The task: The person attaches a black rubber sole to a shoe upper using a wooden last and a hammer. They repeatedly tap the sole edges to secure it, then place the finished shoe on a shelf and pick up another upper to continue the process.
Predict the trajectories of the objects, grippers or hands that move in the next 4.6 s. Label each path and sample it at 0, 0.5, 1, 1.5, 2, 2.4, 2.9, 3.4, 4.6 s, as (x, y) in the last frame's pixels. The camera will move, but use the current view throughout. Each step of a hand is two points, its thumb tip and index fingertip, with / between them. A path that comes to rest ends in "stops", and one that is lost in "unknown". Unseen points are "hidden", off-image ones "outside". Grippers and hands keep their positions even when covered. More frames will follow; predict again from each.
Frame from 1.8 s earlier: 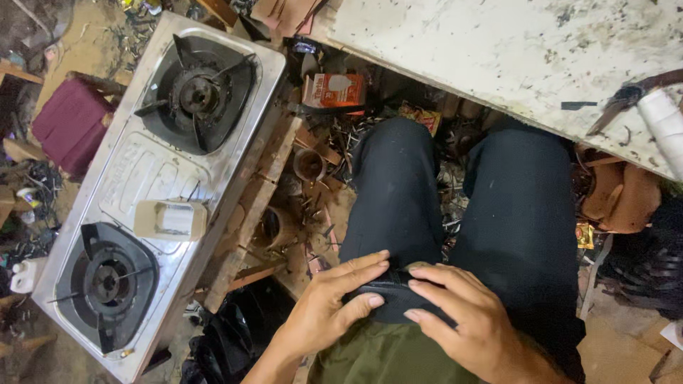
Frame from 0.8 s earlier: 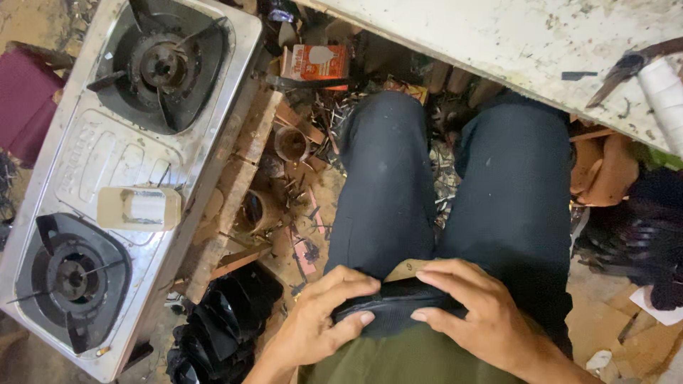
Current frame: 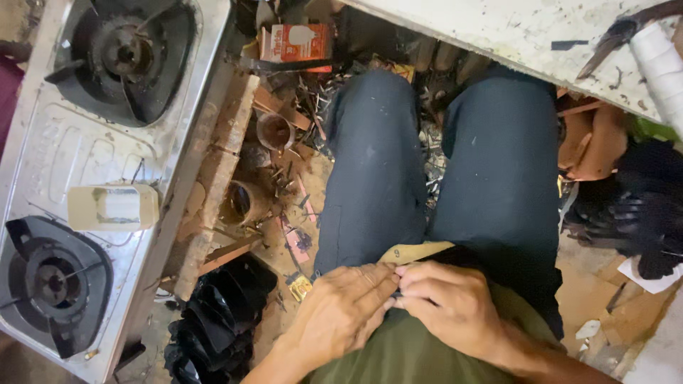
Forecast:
black soled shoe on wooden last: (411, 272) (413, 283) (419, 284) (407, 275) (417, 287) (436, 309) (423, 289) (429, 234) (442, 212)
hammer with white wrapped handle: (656, 62) (656, 62) (656, 62) (656, 62) (656, 62) (656, 62) (656, 62) (668, 135) (544, 227)
left hand: (387, 309)/(395, 280) (384, 303)/(392, 282) (402, 316)/(402, 291) (370, 297)/(364, 255) (411, 315)/(400, 266) (432, 354)/(421, 305) (397, 245)/(394, 229) (425, 129)/(440, 131) (500, 185)/(451, 146)
right hand: (399, 301)/(408, 294) (428, 301)/(432, 271) (429, 302)/(437, 281) (444, 287)/(451, 255) (420, 311)/(437, 287) (450, 340)/(470, 320) (589, 158)/(601, 148) (650, 114)/outside (509, 216)/(503, 216)

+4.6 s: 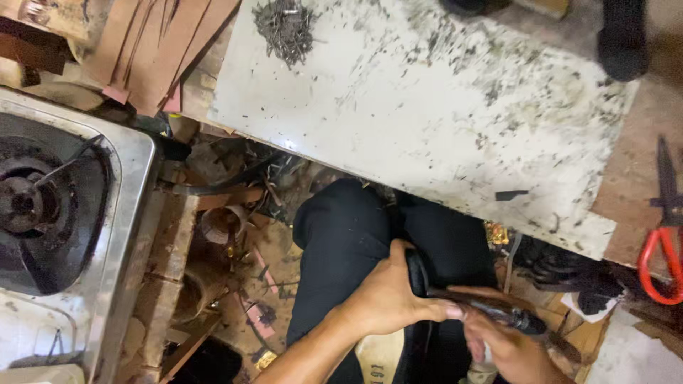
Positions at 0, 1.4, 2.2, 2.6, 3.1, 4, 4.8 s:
black soled shoe on wooden last: (403, 336) outside (410, 331) (402, 311) (396, 315) (390, 314) (399, 348)
hammer with white wrapped handle: (496, 325) outside outside outside outside (470, 326) (480, 361)
left hand: (455, 315)/(405, 251) outside (396, 327)/(444, 342) (393, 319)/(418, 318) (390, 328)/(404, 305) (385, 327)/(402, 312) (406, 299)/(398, 278)
right hand: (465, 316)/(459, 312) outside outside outside outside/(460, 365) (438, 303)/(443, 325) (447, 338)/(439, 331)

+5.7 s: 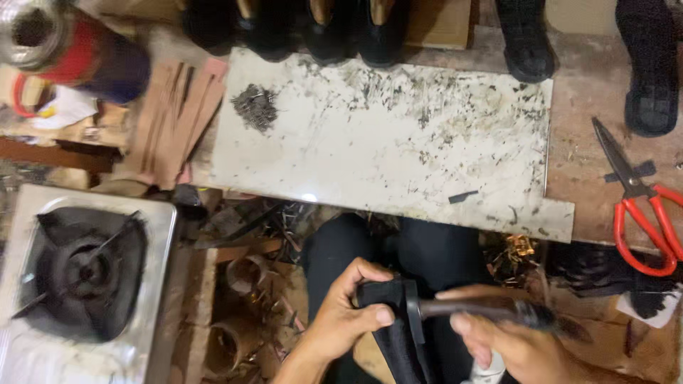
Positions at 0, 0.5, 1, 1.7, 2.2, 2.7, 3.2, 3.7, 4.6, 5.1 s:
black soled shoe on wooden last: (395, 336) outside outside (402, 337) (410, 332) (418, 331) (405, 342) (362, 298) (394, 281) (395, 281)
hammer with white wrapped handle: (493, 325) outside outside outside (512, 379) (491, 350) outside outside outside outside
left hand: (398, 318)/(388, 284) outside outside (396, 365)/(404, 333) (408, 378)/(408, 341) (414, 372)/(412, 339) outside/(388, 342) (338, 356)/(322, 307) (341, 301)/(337, 264) (340, 297)/(338, 261)
right hand: (458, 323)/(445, 306) outside outside outside/(488, 367) (490, 382)/(480, 367) (469, 354)/(467, 343) (483, 368)/(484, 348) (452, 382)/(439, 327) (447, 349)/(443, 315) (482, 378)/(485, 345)

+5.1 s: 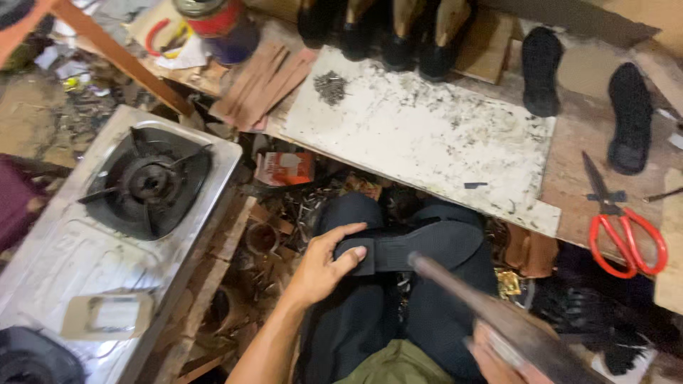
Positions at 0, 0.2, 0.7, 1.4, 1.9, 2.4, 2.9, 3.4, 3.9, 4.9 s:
black soled shoe on wooden last: (408, 250) (407, 247) (405, 251) (406, 245) (408, 262) (387, 321) (427, 317) (431, 323) (406, 304) (406, 297)
hammer with white wrapped handle: (502, 325) (466, 299) (533, 294) (524, 294) (561, 266) (570, 227) (570, 227) (570, 227) (548, 208) (495, 286)
left hand: (361, 251)/(362, 227) (360, 251)/(361, 227) (358, 256)/(361, 231) (356, 232)/(362, 221) (366, 279)/(354, 243) (405, 354)/(400, 274) (436, 358)/(426, 264) (436, 337)/(431, 279) (414, 263)/(391, 216) (415, 286)/(421, 270)
right hand: (465, 345)/(473, 318) (458, 328)/(467, 312) (495, 323)/(501, 305) (486, 322)/(492, 307) (509, 271)/(529, 248) (517, 243)/(538, 213) (433, 353)/(430, 280) (428, 336)/(434, 290) (524, 215)/(542, 189) (463, 312)/(454, 297)

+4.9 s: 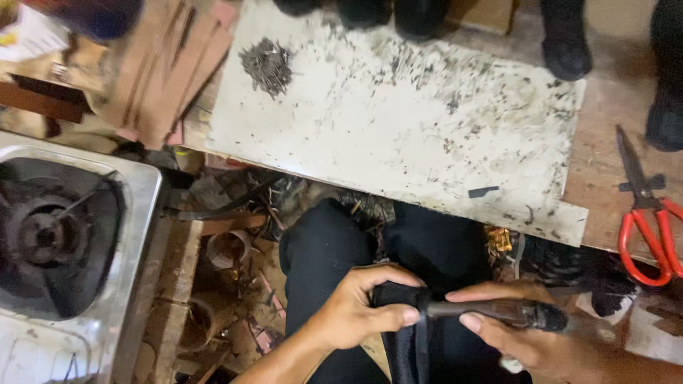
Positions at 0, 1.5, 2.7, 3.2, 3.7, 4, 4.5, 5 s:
black soled shoe on wooden last: (403, 331) (383, 329) (404, 316) (474, 328) (468, 364) (583, 297) outside outside
hammer with white wrapped handle: (512, 320) (632, 241) stops
left hand: (413, 317)/(419, 290) (289, 265)/(311, 243) (394, 332)/(406, 296) outside/(425, 325) outside/(439, 360) outside unknown
right hand: (468, 327)/(456, 305) (514, 286)/(517, 239) (447, 361)/(435, 316) (531, 310)/(478, 283) (566, 349)/(466, 325) (623, 342)/(591, 242) outside unknown

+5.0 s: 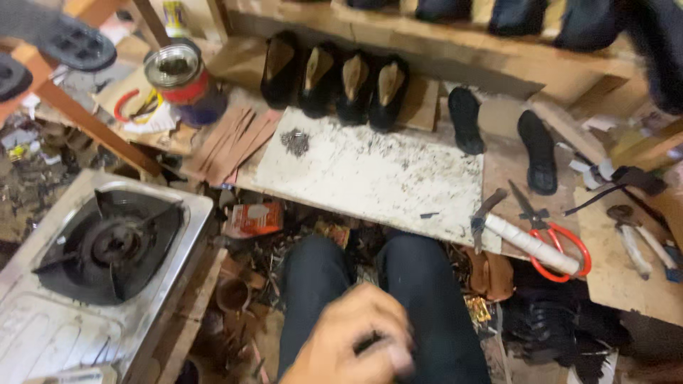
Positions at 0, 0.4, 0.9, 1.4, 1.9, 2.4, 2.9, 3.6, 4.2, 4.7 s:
black soled shoe on wooden last: (627, 103) outside outside outside outside outside outside outside outside hidden
black unsoled shoe upper on wooden last: (587, 21) (587, 21) (587, 21) outside (473, 210) (386, 349) (394, 354) (359, 329) (361, 326) (380, 348)
black rubber sole: (465, 119) (465, 119) (465, 119) (465, 119) (465, 119) (465, 119) (465, 119) (464, 125) (471, 187) (435, 314)
left hand: (394, 352)/(389, 338) (349, 304)/(345, 303) (363, 289)/(355, 293) (378, 286)/(365, 289) (359, 288)/(355, 264) (343, 312)/(372, 299) (370, 318)/(384, 314) (331, 295)/(351, 289) (328, 292)/(348, 281) (345, 295)/(362, 282)

